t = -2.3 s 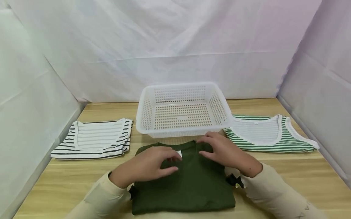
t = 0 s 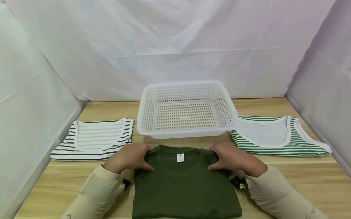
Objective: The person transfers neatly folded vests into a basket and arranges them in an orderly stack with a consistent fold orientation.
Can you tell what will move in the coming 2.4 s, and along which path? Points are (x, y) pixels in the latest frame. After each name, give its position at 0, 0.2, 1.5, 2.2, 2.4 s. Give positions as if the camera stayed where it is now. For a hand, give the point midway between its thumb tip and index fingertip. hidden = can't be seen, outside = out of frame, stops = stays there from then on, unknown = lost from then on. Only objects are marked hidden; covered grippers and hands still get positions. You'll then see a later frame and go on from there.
dark green folded shirt: (185, 182) (186, 183) (192, 181) (191, 156) (191, 146)
left hand: (150, 166) (150, 165) (158, 170) (152, 150) (152, 136)
right hand: (210, 165) (210, 165) (216, 170) (226, 148) (227, 134)

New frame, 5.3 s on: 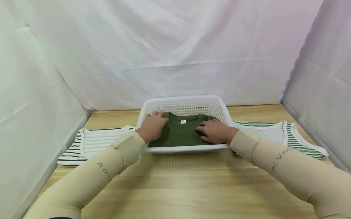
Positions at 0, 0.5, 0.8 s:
left hand: (165, 125) (171, 136) (172, 136)

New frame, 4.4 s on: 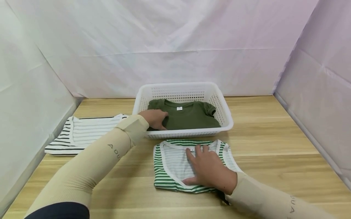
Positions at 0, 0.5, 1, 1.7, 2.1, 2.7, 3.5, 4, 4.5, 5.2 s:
green and white striped vest: (195, 167) (185, 172) (184, 171) (188, 171) (188, 171) (188, 172) (188, 176) (188, 174) (188, 173) (188, 168)
right hand: (185, 167) (175, 172) (183, 169) (206, 149) (208, 150) (207, 154) (212, 159) (207, 161) (208, 162) (207, 154)

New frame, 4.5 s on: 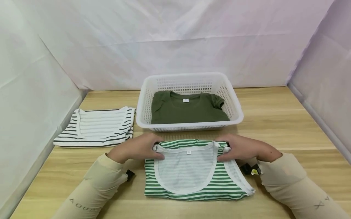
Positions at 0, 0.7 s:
right hand: (215, 157) (214, 150)

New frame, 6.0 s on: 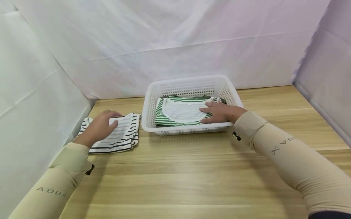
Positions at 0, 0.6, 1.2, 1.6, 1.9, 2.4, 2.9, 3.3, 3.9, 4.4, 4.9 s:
white vest with black stripes: (108, 134) (106, 134) (106, 142) (112, 154) (120, 160) (138, 168) (154, 167) (172, 169) (195, 166) (200, 166) (202, 167)
left hand: (119, 119) (119, 133) (120, 142) (126, 155) (134, 161) (153, 168) (169, 164) (185, 164) (209, 163) (211, 165) (212, 164)

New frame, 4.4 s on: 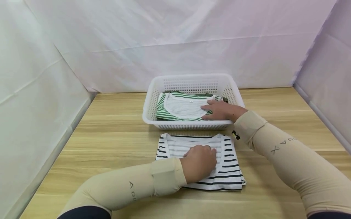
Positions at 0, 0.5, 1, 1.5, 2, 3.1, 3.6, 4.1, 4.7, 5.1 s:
white vest with black stripes: (198, 162) (200, 163) (199, 164) (198, 164) (198, 163) (198, 169) stops
left hand: (208, 162) (210, 161) (177, 144) (171, 142) (169, 142) (166, 150) (167, 156) (157, 157) (163, 163) (167, 161)
right hand: (202, 112) (203, 113) (205, 104) (217, 145) (224, 144) (226, 154) (222, 151) (222, 156) (226, 166) (224, 162)

